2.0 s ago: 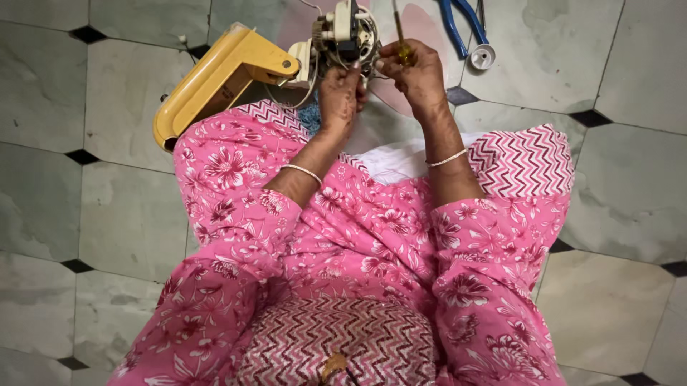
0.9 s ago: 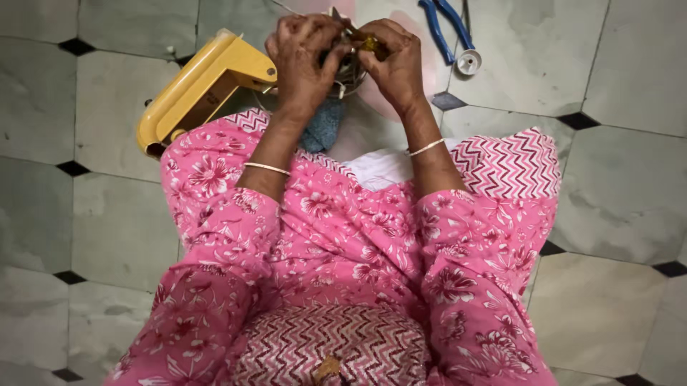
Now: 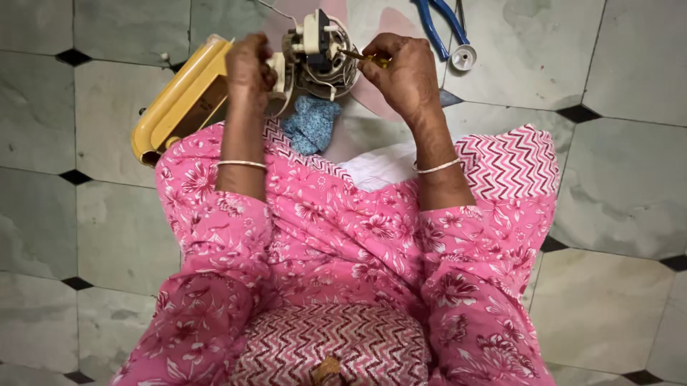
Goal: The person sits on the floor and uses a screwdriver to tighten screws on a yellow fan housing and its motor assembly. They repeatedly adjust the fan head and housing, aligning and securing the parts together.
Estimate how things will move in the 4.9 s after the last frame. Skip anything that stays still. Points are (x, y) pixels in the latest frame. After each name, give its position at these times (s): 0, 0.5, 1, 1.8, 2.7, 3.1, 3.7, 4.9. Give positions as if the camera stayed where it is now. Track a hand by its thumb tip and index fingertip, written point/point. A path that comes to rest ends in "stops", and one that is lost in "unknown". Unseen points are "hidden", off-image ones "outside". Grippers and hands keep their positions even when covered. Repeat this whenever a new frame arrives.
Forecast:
yellow fan with exposed motor and pink blades: (277, 72) (296, 59) (303, 59) (295, 56) (283, 67) (279, 67) (280, 67) (317, 48)
yellow-handled screwdriver: (370, 60) (369, 52) (369, 59) (371, 66) (387, 42) (382, 53) (368, 59) (369, 62)
left hand: (261, 30)/(271, 40) (279, 22)/(302, 47) (288, 23)/(298, 44) (291, 31)/(274, 49) (282, 29)/(267, 42) (268, 18)/(278, 47) (261, 15)/(281, 48) (322, 68)/(316, 16)
right hand: (362, 64)/(367, 55) (376, 55)/(376, 53) (377, 59)/(379, 63) (375, 62)/(379, 70) (396, 40)/(392, 46) (385, 52)/(388, 58) (368, 58)/(378, 67) (370, 58)/(381, 70)

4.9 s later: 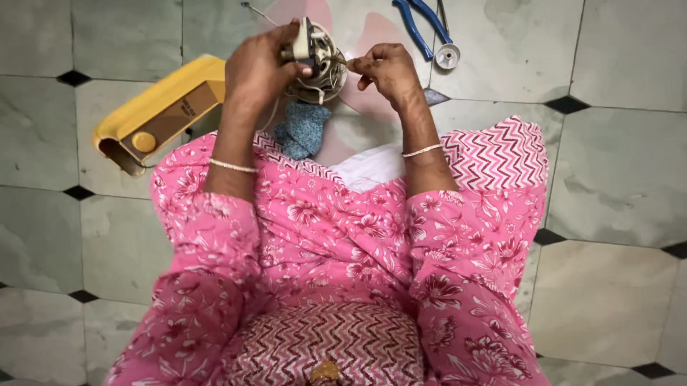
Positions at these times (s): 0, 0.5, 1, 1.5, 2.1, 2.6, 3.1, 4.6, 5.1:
yellow fan with exposed motor and pink blades: (298, 54) (289, 72) (235, 37) (260, 13) (267, 6) (259, 17) stops
yellow-handled screwdriver: (351, 64) (369, 48) (341, 87) (425, 33) (401, 41) (373, 53) (356, 53) (346, 37) (329, 44)
left hand: (305, 72)/(295, 23) (320, 20)/(309, 31) (314, 15)/(307, 30) (307, 45)/(318, 8) (305, 49)/(318, 18) (307, 54)/(316, 22) (309, 58)/(318, 21) (308, 55)/(315, 20) (305, 54)/(312, 22)
right hand: (352, 61)/(363, 71) (348, 45)/(339, 63) (327, 60)/(308, 72) (402, 49)/outside (367, 32)/(369, 53) (346, 66)/(342, 59) (325, 62)/(338, 53) (346, 48)/(341, 17) (334, 43)/(332, 22)

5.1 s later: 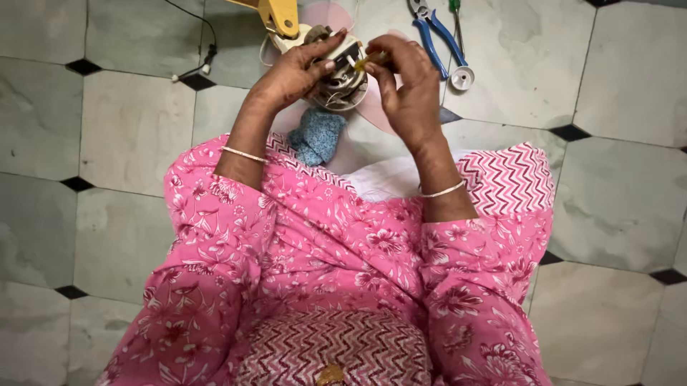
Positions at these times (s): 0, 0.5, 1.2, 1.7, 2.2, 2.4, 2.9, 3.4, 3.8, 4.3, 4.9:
left hand: (332, 67)/(342, 37) (335, 67)/(344, 36) (330, 70)/(344, 59) (333, 66)/(344, 52) (331, 68)/(340, 54) (332, 66)/(342, 53) (332, 70)/(341, 55) (334, 66)/(344, 45) (326, 71)/(335, 65) (331, 68)/(343, 48) (326, 74)/(343, 55)
right hand: (369, 62)/(372, 43) (362, 69)/(353, 50) (324, 62)/(339, 45) (351, 72)/(332, 41) (342, 61)/(327, 45) (347, 70)/(337, 59) (346, 59)/(346, 44) (351, 74)/(346, 57) (312, 58)/(330, 48) (338, 80)/(343, 72) (332, 83)/(335, 75)

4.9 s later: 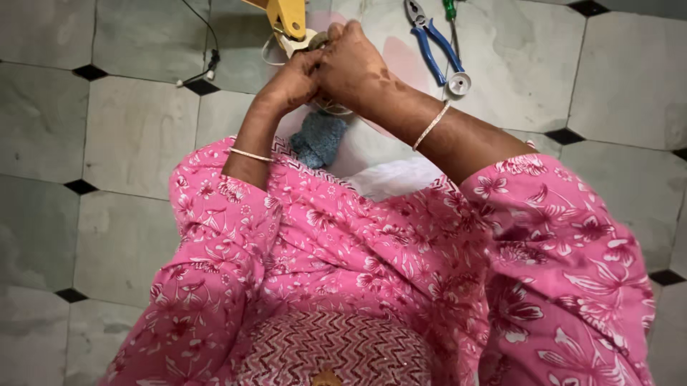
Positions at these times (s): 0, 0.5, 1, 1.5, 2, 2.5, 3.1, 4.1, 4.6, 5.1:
yellow fan with exposed motor and pink blades: (295, 29) (296, 29) (293, 28) (294, 30) (293, 30) (309, 19) (317, 14) (405, 72) (404, 76) (402, 57)
yellow-handled screwdriver: hidden hidden hidden hidden hidden hidden hidden hidden (495, 84) (485, 53)
left hand: (328, 79)/(345, 61) (332, 73)/(338, 78) (332, 73)/(338, 70) (331, 73)/(339, 68) (332, 73)/(342, 68) (330, 72)/(334, 66) (312, 39)/(317, 28) (350, 80)/(348, 17) (358, 90)/(346, 24) (360, 85)/(345, 32)
right hand: (335, 87)/(337, 79) (336, 71)/(330, 54) (328, 74)/(334, 59) (329, 85)/(328, 65) (339, 80)/(342, 75) (321, 66)/(327, 56) (329, 88)/(339, 85) (431, 121)/(438, 106) (473, 77)/(499, 85) (470, 50)/(486, 34)

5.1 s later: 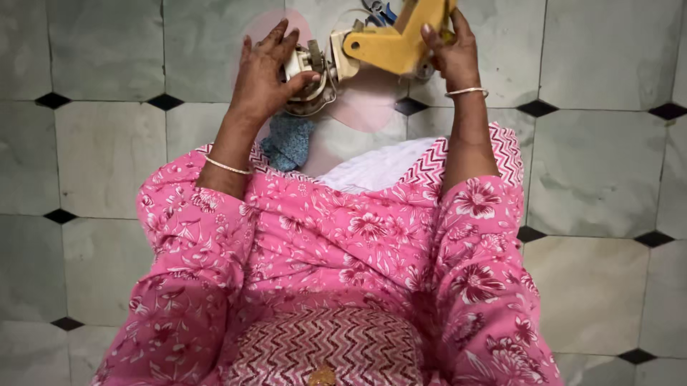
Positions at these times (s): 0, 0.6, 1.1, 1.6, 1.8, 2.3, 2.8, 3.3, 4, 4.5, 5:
yellow fan with exposed motor and pink blades: (357, 47) (348, 30) (347, 30) (345, 28) (344, 27) (340, 23) (334, 18) (329, 18) (332, 19) (347, 55) (358, 93)
yellow-handled screwdriver: (444, 32) (370, 47) (366, 43) (365, 39) (360, 37) (360, 37) (348, 34) (347, 29) (345, 21) (362, 48) (381, 80)
left hand: (316, 82)/(293, 29) (308, 91)/(285, 28) (310, 92)/(287, 29) (316, 91)/(295, 38) (316, 91)/(296, 40) (315, 90)/(295, 38) (315, 83)/(294, 38) (313, 86)/(296, 38) (316, 84)/(293, 29) (301, 100)/(310, 46) (325, 103)/(326, 57)
right hand: (428, 31)/(443, 12) (363, 43)/(367, 47) (364, 40)/(373, 41) (360, 40)/(370, 40) (361, 40)/(370, 40) (369, 32)/(364, 42) (357, 30)/(354, 45) (349, 28)/(350, 23) (347, 21)/(360, 21) (355, 53)/(363, 42) (368, 79)/(378, 80)

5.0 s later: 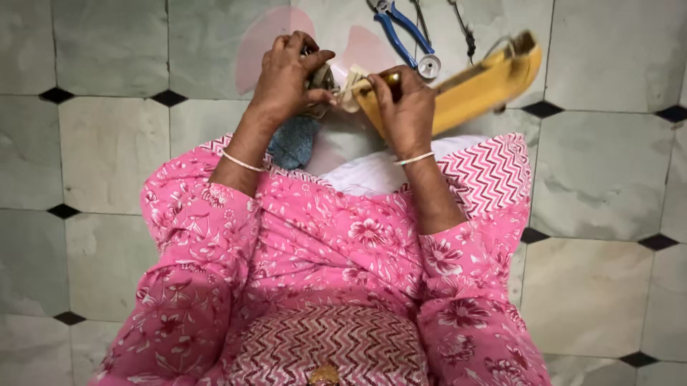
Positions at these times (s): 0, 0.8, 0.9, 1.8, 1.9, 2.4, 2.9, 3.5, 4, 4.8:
yellow fan with exposed motor and pink blades: (363, 92) (366, 61) stops
yellow-handled screwdriver: (386, 79) (375, 75) (375, 76) (370, 81) (369, 81) (370, 69) (376, 72) (385, 86) (380, 81) (371, 74)
left hand: (330, 102)/(331, 55) (335, 78)/(319, 49) (334, 77)/(319, 48) (335, 80)/(320, 49) stops
right hand: (374, 78)/(384, 80) (379, 86)/(385, 78) (376, 85)/(382, 76) (372, 86)/(366, 91) (367, 87)/(361, 95) (373, 76)/(378, 80) (374, 71)/(374, 73) (395, 78)/(383, 84) (371, 86)/(373, 83) (375, 77)/(368, 82)

